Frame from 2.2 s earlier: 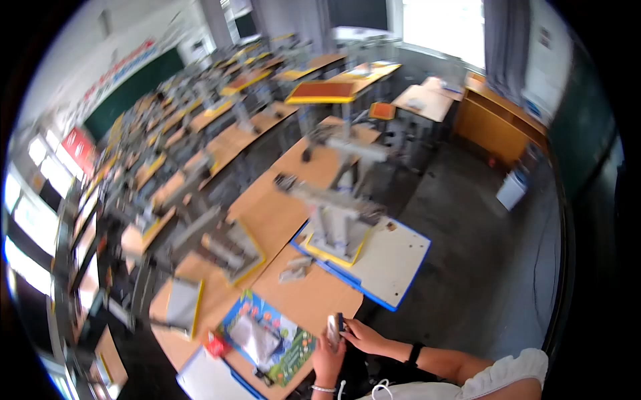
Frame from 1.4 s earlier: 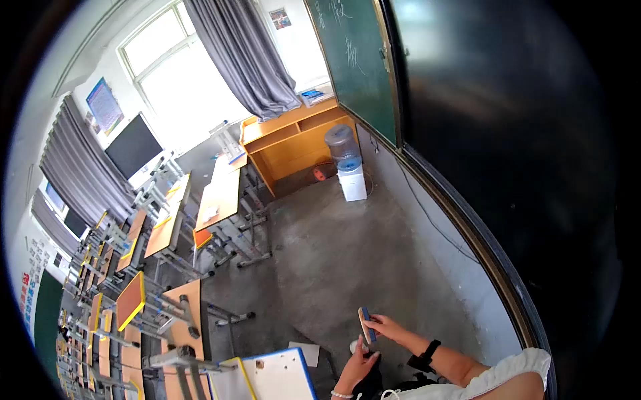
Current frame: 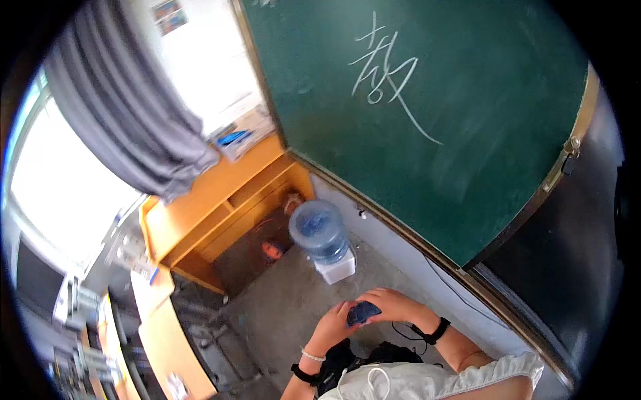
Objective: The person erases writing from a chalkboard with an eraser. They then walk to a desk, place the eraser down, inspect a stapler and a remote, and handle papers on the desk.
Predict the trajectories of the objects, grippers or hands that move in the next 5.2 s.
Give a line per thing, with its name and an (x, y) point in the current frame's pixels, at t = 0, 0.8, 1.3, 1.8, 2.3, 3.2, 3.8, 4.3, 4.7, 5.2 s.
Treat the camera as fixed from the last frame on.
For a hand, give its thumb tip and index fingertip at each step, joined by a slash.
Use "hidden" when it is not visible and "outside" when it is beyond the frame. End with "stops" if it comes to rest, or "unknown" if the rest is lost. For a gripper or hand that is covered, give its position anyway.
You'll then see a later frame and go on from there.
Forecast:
blue chalkboard eraser: (363, 313) (428, 160) (411, 82) (405, 88) (383, 98) (360, 63) (364, 82) outside outside outside
left hand: (360, 323)/(354, 304) (410, 165)/(418, 152) (397, 93)/(404, 74) (395, 102)/(397, 80) (374, 112)/(373, 89) (350, 80)/(347, 55) (355, 96)/(352, 70) (356, 18)/outside (366, 33)/(350, 5) (367, 33)/(349, 5)
right hand: (366, 322)/(358, 298) (424, 175)/(424, 163) (412, 98)/(412, 77) (406, 105)/(404, 81) (383, 114)/(383, 92) (364, 77)/(359, 50) (363, 96)/(360, 73) unknown

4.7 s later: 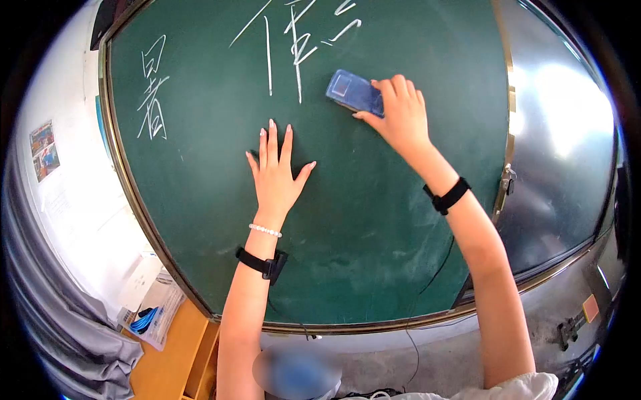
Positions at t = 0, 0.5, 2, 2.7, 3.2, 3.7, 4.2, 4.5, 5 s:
blue chalkboard eraser: (359, 94) (319, 51) (232, 30) (300, 10) (270, 117) (386, 111) (400, 108) (339, 81) (336, 99)
green sliding chalkboard panel: (316, 135) (316, 135) (316, 135) (316, 135) (316, 135) (360, 126) (421, 111) (415, 131) (415, 131)
right hand: (362, 113)/(380, 87) (326, 70)/(340, 43) (235, 46)/(250, 19) (297, 19)/outside (286, 131)/(281, 105) (395, 127)/(400, 96) (403, 130)/(412, 97) (351, 94)/(346, 66) (353, 111)/(344, 83)

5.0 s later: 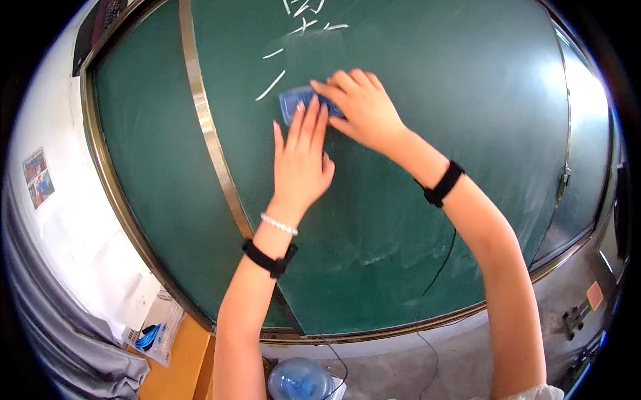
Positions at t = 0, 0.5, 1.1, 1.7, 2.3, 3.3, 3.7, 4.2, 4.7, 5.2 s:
blue chalkboard eraser: (311, 105) (256, 52) outside outside outside (371, 127) (309, 297) (271, 271) (380, 344) (516, 381)
left hand: (324, 154)/(323, 108) (276, 87)/(266, 51) (285, 171)/(257, 132) unknown
right hand: (332, 117)/(318, 85) (277, 60)/(262, 31) outside outside outside (360, 140)/(369, 108) (328, 299)/(312, 290) (286, 280)/(280, 264) (383, 358)/(386, 337) (509, 387)/(519, 386)

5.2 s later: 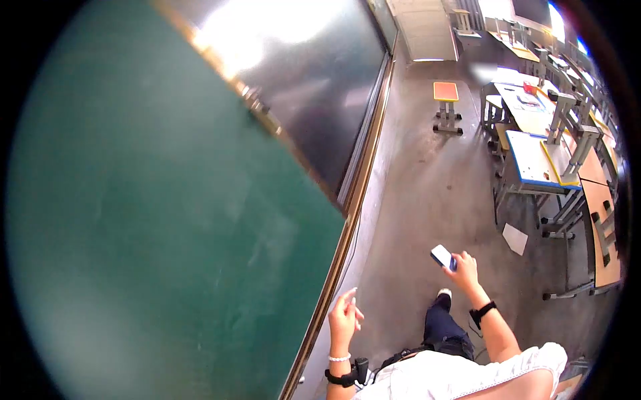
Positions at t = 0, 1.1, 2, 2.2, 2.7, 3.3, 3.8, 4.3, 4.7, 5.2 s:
blue chalkboard eraser: (445, 258) (479, 122) (424, 43) (416, 34) (401, 27) (413, 24) (411, 18) (394, 10) (388, 12) (387, 14)
left hand: (355, 301)/(355, 291) (435, 27)/(439, 20) unknown
right hand: (445, 270)/(453, 255) (478, 124)/(486, 122) unknown

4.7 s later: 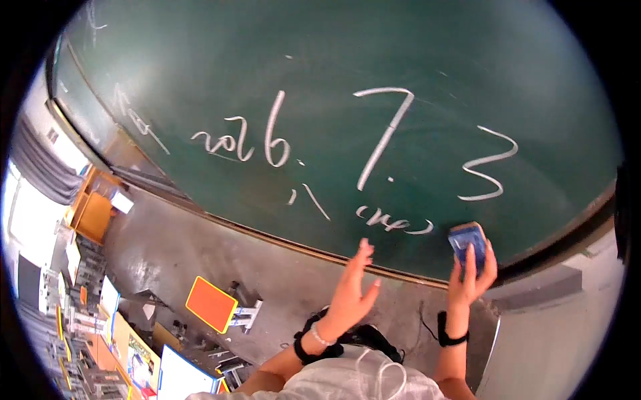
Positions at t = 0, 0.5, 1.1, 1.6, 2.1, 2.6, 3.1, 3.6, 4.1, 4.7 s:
blue chalkboard eraser: (469, 249) (358, 221) (343, 175) (318, 209) (351, 240) (383, 224) (359, 279) (347, 291) (348, 291) (420, 253)
left hand: (378, 283)/(362, 240) (283, 273)/(263, 238) (287, 252)/(276, 218) (300, 249)/(303, 221) (338, 271)/(346, 245) (379, 261)/(394, 236) (352, 298)/(368, 285) (338, 300)/(350, 284) (335, 297)/(343, 282) (367, 279)/(382, 254)
right hand: (461, 257)/(471, 247) (348, 233)/(354, 211) (340, 198)/(326, 174) (331, 228)/(310, 213) (356, 251)/(348, 243) (385, 242)/(395, 230) (357, 293)/(363, 280) (343, 304)/(353, 285) (344, 302)/(356, 284) (403, 262)/(429, 251)

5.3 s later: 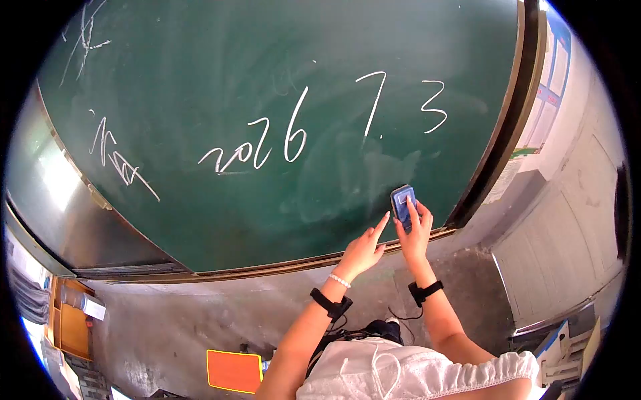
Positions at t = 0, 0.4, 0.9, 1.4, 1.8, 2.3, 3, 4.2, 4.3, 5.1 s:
blue chalkboard eraser: (405, 208) (405, 166) (427, 118) (370, 93) (372, 130) (440, 78) (425, 76) (297, 154) (284, 131) (203, 149)
left hand: (381, 248)/(385, 214) (363, 236)/(361, 196) (334, 220)/(329, 184) (346, 143)/(358, 100) (355, 173)/(364, 134) (424, 117)/(436, 74) (427, 118)/(429, 78) (320, 192)/(294, 159) (310, 173)/(283, 137) (239, 175)/(202, 153)
right hand: (398, 220)/(410, 198) (389, 178)/(409, 153) (409, 130)/(426, 105) (384, 115)/(367, 90) (381, 148)/(372, 126) (436, 101)/(440, 73) (428, 102)/(437, 71) (316, 174)/(300, 154) (307, 153)/(291, 130) (222, 161)/(201, 143)

